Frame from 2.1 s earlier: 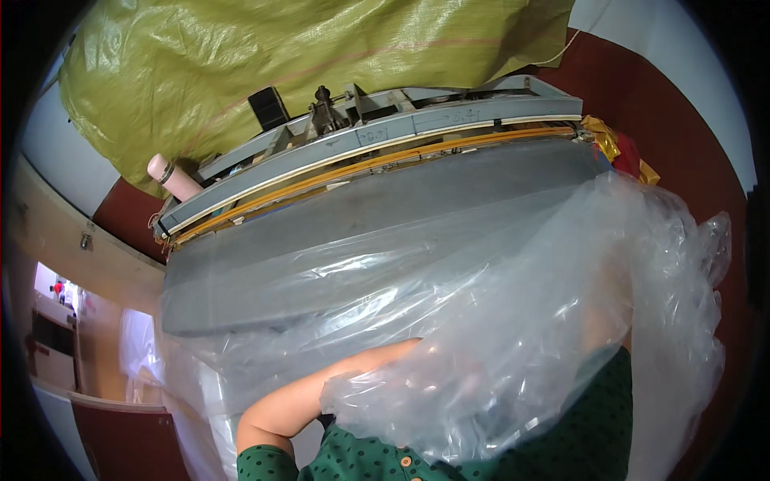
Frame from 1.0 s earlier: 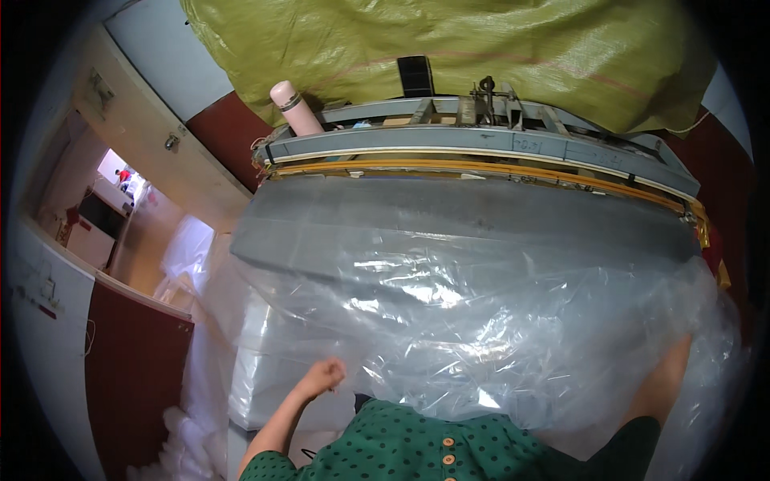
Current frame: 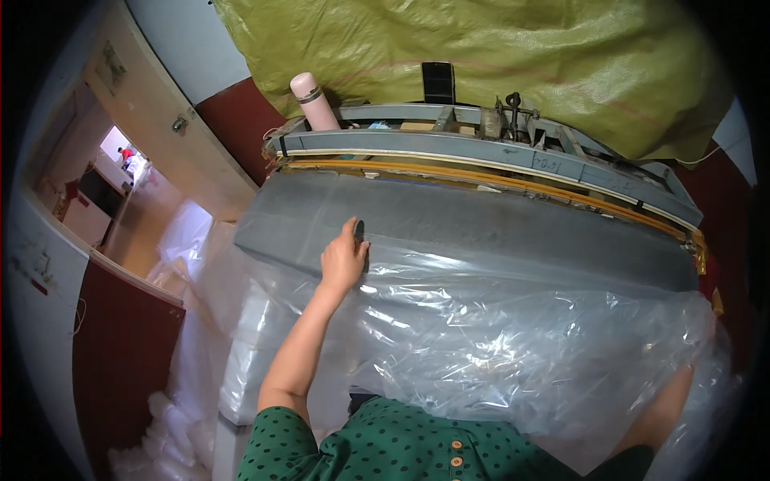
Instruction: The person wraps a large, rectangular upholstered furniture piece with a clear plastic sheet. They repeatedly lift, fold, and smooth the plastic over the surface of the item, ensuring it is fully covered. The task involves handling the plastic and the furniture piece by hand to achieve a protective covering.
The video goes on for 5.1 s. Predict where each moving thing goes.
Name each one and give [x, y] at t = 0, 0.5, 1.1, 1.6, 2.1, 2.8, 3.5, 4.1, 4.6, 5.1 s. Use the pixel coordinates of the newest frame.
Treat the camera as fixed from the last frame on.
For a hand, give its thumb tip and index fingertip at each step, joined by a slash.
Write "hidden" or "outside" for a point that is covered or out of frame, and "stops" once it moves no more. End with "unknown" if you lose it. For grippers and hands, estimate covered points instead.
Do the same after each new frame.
clear plastic sheet: [493, 337] [522, 313] [508, 287] [496, 291] [479, 297] [438, 326] [430, 280] [451, 314] [474, 303] [511, 341]
left hand: [367, 244]/[358, 231] [321, 178]/[324, 183] [318, 165]/[317, 171] [318, 171]/[319, 175] [345, 192]/[349, 202] [362, 234]/[355, 237] [350, 232]/[329, 206] [306, 244]/[302, 230] [291, 181]/[287, 181] [370, 222]/[373, 222]
right hand: [706, 308]/[700, 306] [708, 273]/[705, 277] [670, 231]/[672, 238] [679, 242]/[680, 244] [703, 319]/[706, 319] [374, 230]/[372, 214] [542, 181]/[536, 183] [695, 297]/[696, 299] [692, 294]/[694, 299] [696, 300]/[696, 307]

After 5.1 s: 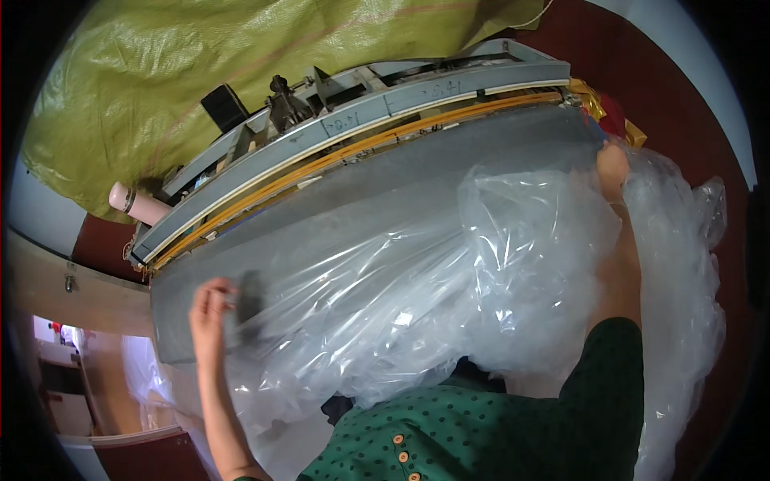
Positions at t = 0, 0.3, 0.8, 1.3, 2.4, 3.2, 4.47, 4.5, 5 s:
clear plastic sheet: [439, 289] [448, 277] [413, 327] [416, 313] [396, 297] [396, 273] [352, 282] [344, 286] [329, 309]
left hand: [219, 291]/[227, 285] [465, 351]/[464, 330] [171, 425]/[156, 382] [283, 391]/[271, 363] [228, 267]/[222, 263] [183, 253]/[190, 255] [175, 269]/[171, 270] [171, 274]/[167, 276] [197, 358]/[188, 348]
right hand: [607, 144]/[610, 150] [602, 137]/[607, 143] [605, 139]/[606, 142] [605, 137]/[606, 140] [604, 135]/[608, 137] [600, 115]/[596, 119] [419, 70]/[420, 63] [376, 85]/[377, 77] [429, 167]/[438, 168]

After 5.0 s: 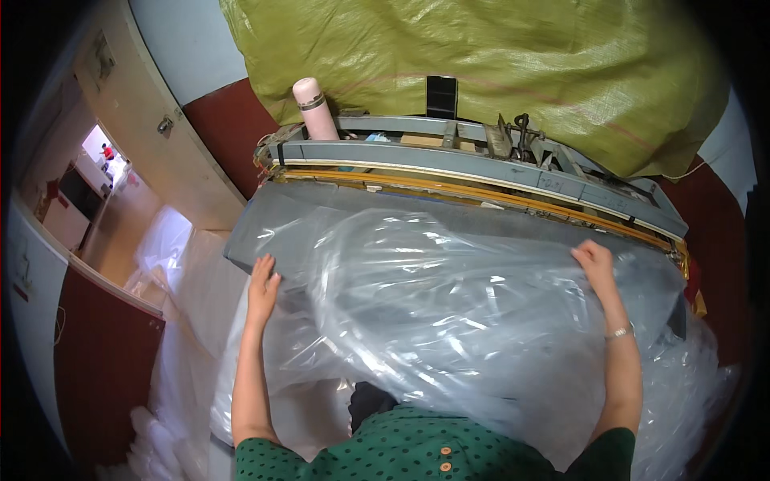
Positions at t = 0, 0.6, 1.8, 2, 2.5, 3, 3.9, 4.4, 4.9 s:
clear plastic sheet: [451, 313] [483, 320] [477, 330] [478, 321] [477, 323] [473, 319] [484, 325] [480, 305] [483, 291]
left hand: [275, 276]/[272, 261] [315, 290]/[322, 294] [345, 249]/[346, 246] [361, 244]/[365, 238] [346, 195]/[346, 197] [343, 236]/[339, 241] [387, 203]/[382, 202] [348, 184]/[350, 189] [348, 175]/[346, 181]
right hand: [575, 253]/[579, 256] [620, 287]/[622, 292] [635, 292]/[639, 298] [635, 292]/[639, 298] [635, 292]/[639, 299] [636, 294]/[640, 301] [656, 321]/[657, 329] [636, 246]/[637, 251] [631, 232]/[632, 237]

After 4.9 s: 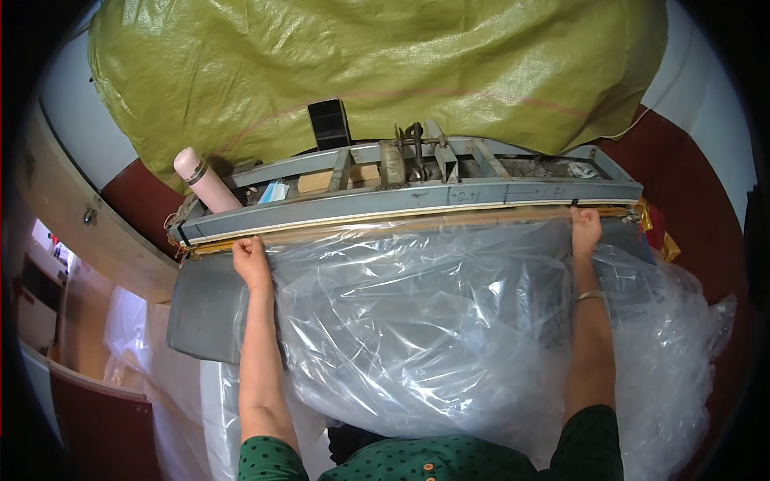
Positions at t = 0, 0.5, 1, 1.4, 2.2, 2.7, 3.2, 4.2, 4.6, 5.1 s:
clear plastic sheet: [421, 325] [419, 337] [437, 371] [433, 411] [396, 356] [410, 345] [418, 344] [481, 360] [465, 367] [445, 356]
left hand: [254, 237]/[254, 244] [249, 252]/[241, 248] [317, 304]/[318, 307] [340, 348]/[348, 345] [180, 362]/[181, 351] [219, 310]/[198, 292] [212, 313]/[204, 299] [437, 432]/[447, 435] [415, 460]/[408, 431] [358, 473]/[323, 415]
right hand: [577, 208]/[579, 213] [577, 218]/[578, 221] [607, 346]/[604, 353] [534, 298]/[540, 282] [595, 195]/[589, 195] [637, 253]/[639, 258] [643, 253]/[643, 258] stops

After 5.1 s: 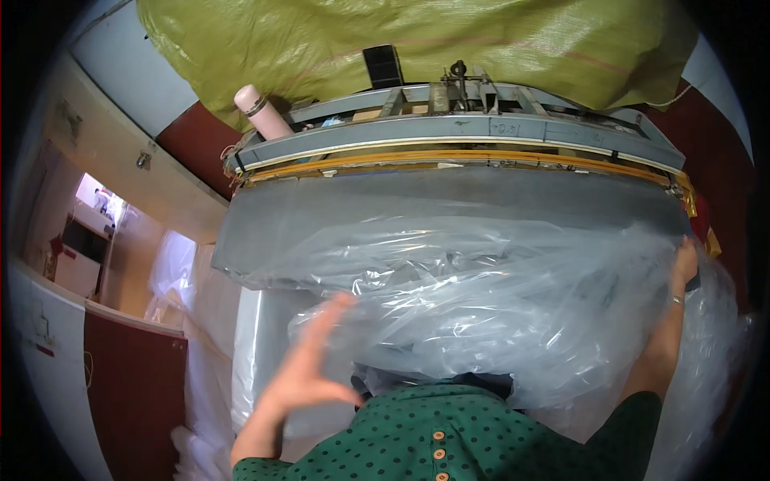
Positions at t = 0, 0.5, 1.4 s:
clear plastic sheet: [481, 307] [443, 278] [459, 292]
left hand: [366, 383]/[346, 312] [158, 213]/[155, 217] [330, 212]/[329, 214]

